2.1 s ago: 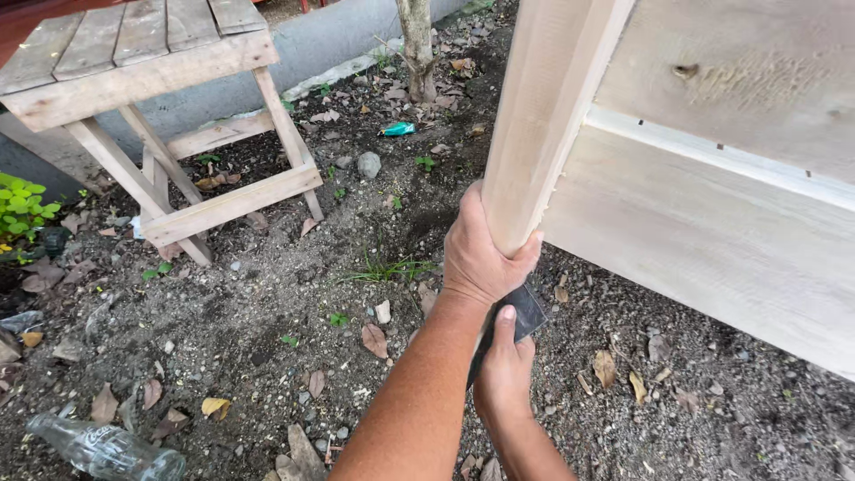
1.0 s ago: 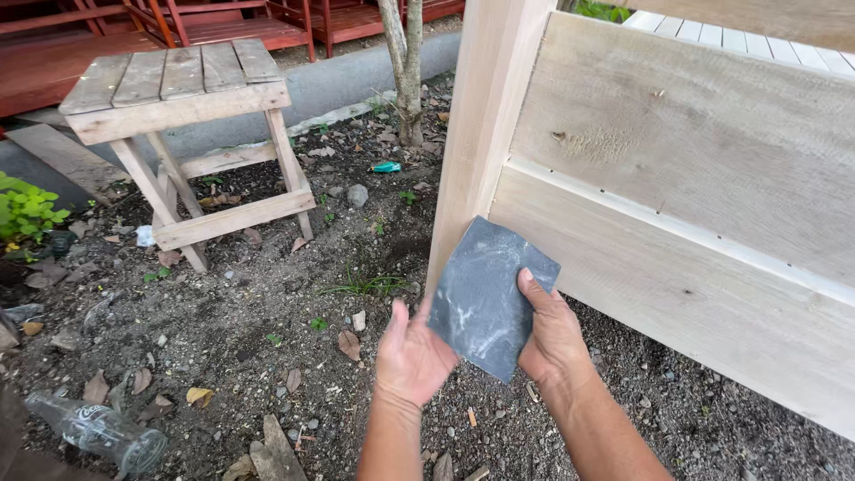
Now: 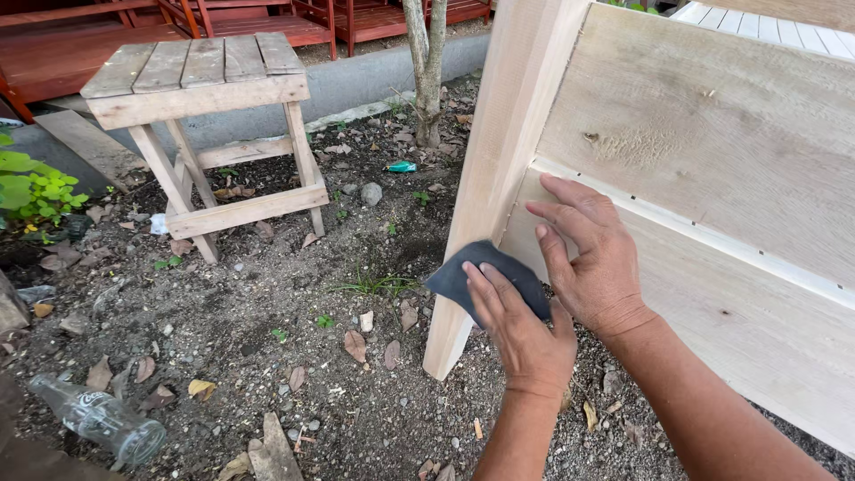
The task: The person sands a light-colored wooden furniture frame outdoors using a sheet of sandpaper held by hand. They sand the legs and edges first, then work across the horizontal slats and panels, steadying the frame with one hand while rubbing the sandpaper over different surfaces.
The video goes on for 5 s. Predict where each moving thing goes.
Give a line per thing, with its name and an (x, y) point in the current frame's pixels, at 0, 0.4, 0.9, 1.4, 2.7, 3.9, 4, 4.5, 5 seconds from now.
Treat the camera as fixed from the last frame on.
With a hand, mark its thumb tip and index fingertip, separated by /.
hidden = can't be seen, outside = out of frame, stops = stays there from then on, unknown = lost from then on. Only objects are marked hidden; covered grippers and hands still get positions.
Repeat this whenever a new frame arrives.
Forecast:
dark gray sandpaper sheet: (488, 283) (448, 314) (440, 345) (420, 369) (416, 369) (493, 247) (477, 285) (491, 192) outside
left hand: (545, 304)/(476, 266) (477, 315)/(431, 299) (443, 328)/(426, 328) (428, 350)/(439, 342) (423, 354)/(429, 346) (517, 284)/(503, 245) (499, 299)/(500, 257) (499, 222)/(524, 159) outside
right hand: (544, 231)/(533, 208) (506, 253)/(501, 195) (499, 298)/(491, 265) (488, 319)/(481, 293) (481, 333)/(475, 310) (556, 299)/(548, 274) (569, 284)/(560, 260) (618, 214)/(603, 193) (815, 74)/(779, 42)

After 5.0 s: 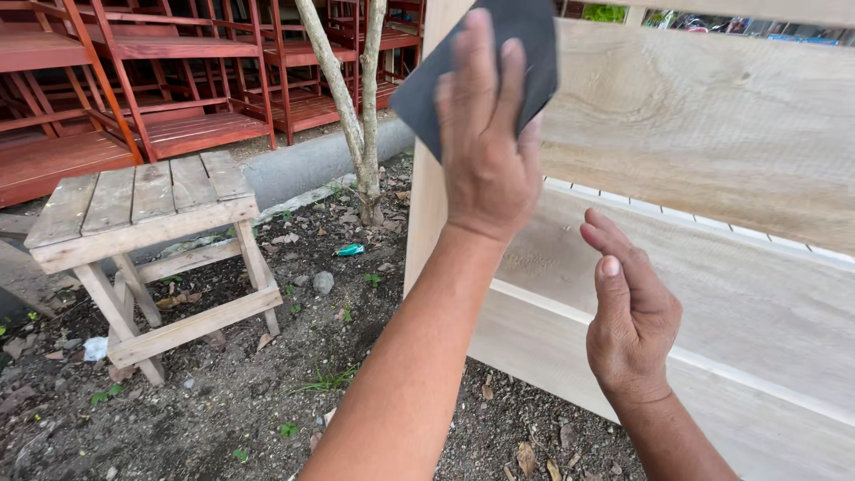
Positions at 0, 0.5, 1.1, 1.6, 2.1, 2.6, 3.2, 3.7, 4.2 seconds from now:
dark gray sandpaper sheet: (481, 77) outside outside outside outside outside outside outside outside
left hand: (516, 128)/(499, 64) outside outside unknown
right hand: (608, 256)/(589, 229) (756, 75)/(758, 28) (820, 87)/outside (798, 92)/outside (795, 90)/(849, 7) outside outside unknown

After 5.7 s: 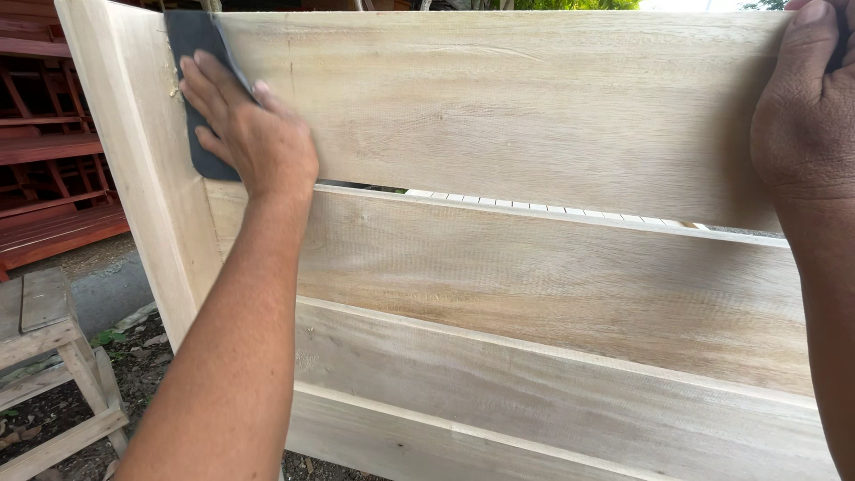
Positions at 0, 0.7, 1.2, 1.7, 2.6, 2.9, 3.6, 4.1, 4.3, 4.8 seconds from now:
dark gray sandpaper sheet: (210, 96) (232, 111) (374, 175) (628, 235) (284, 257) (522, 232) (464, 288) (421, 285) (364, 270) (488, 298)
left hand: (260, 89)/(201, 55) (293, 104)/(239, 61) (412, 218)/(413, 160) (603, 275)/(654, 217) (350, 254)/(313, 217) (527, 265)/(534, 206) (474, 319)/(476, 266) (448, 302)/(425, 259) (404, 300)/(397, 255) (487, 326)/(511, 272)
right hand: (823, 47)/(779, 58) (828, 43)/(777, 60) (847, 41)/(792, 50) (826, 77)/(819, 43) (750, 216)/(790, 150) (702, 225)/(756, 165) (685, 236)/(736, 174) stops

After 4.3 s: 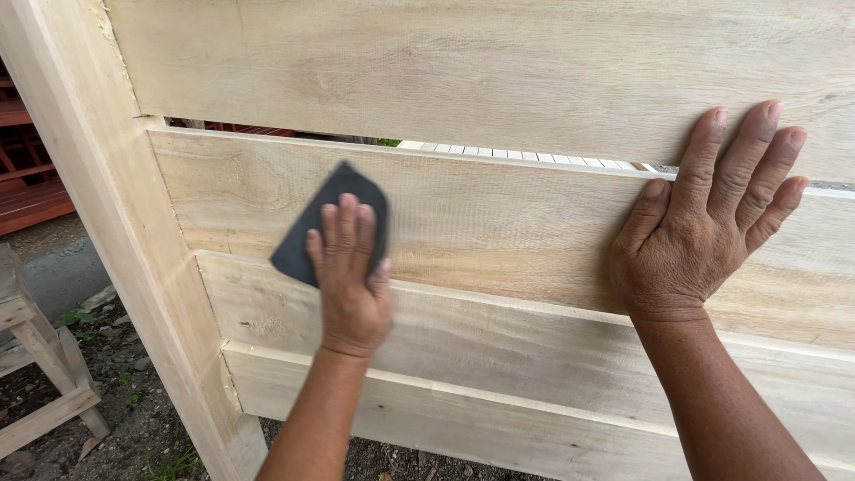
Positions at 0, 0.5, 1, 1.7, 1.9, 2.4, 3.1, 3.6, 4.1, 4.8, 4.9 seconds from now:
dark gray sandpaper sheet: (334, 230) (466, 256) (414, 226) (460, 279) (325, 269) (348, 247) (243, 305) (254, 321) (251, 330) (324, 308) (459, 319)
left hand: (379, 260)/(369, 212) (465, 284)/(489, 227) (449, 248)/(439, 197) (468, 311)/(487, 257) (370, 297)/(368, 248) (385, 281)/(387, 233) (290, 291)/(248, 269) (292, 302)/(246, 298) (273, 302)/(234, 320) (378, 305)/(335, 276) (477, 334)/(464, 294)
right hand: (667, 181)/(719, 110) (667, 181)/(716, 113) (667, 182)/(713, 115) (666, 183)/(715, 114) (668, 182)/(715, 114) (662, 192)/(708, 124) (648, 213)/(692, 147) (646, 212)/(691, 149) (647, 212)/(690, 148) (650, 208)/(687, 150) (652, 211)/(682, 153)

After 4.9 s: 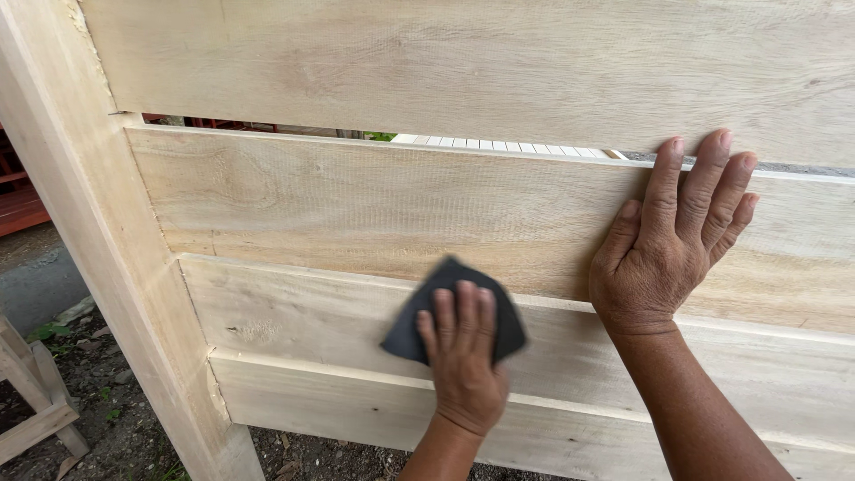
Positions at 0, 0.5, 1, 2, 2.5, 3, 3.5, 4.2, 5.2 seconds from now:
dark gray sandpaper sheet: (454, 315) (355, 303) (345, 305) (440, 322) (345, 306) (456, 338) (490, 369) (431, 344) (668, 275)
left hand: (473, 330)/(459, 290) (407, 307)/(369, 273) (403, 310)/(366, 276) (466, 359)/(499, 313) (389, 334)/(396, 289) (454, 365)/(489, 331) (476, 387)/(497, 341) (454, 377)/(450, 337) (171, 226)/(137, 167)
right hand: (645, 199)/(674, 141) (651, 225)/(654, 171) (654, 227)/(653, 170) (648, 299)/(650, 253) (648, 297)/(647, 253) (652, 297)/(651, 254) (650, 303)/(656, 256) (618, 316)/(645, 268) (569, 256)/(643, 221)

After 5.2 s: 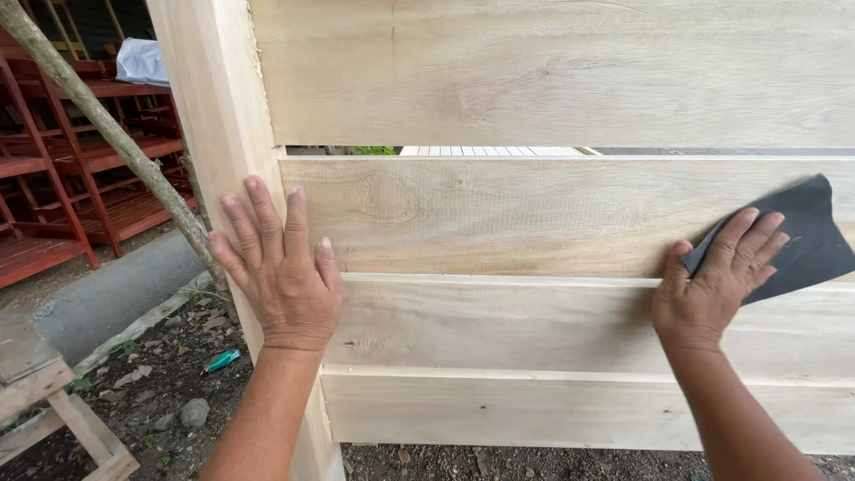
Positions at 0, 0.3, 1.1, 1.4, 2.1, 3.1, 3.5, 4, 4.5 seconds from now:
dark gray sandpaper sheet: (778, 243) (468, 230) (553, 264) (387, 207) (411, 337) (442, 368) (375, 367) (380, 372) (465, 334)
left hand: (333, 244)/(307, 192) (330, 247)/(316, 199) (313, 255)/(321, 206) (310, 257)/(314, 207) (293, 288)/(287, 239) (292, 288)/(298, 244) (293, 284)/(297, 242) (293, 287)/(302, 246) (291, 286)/(304, 247)
right hand: (680, 238)/(744, 203) (443, 277)/(436, 237) (490, 290)/(488, 250) (349, 271)/(345, 220) (398, 364)/(365, 326) (416, 397)/(394, 360) (357, 404)/(335, 369) (373, 413)/(346, 372) (431, 361)/(437, 324)

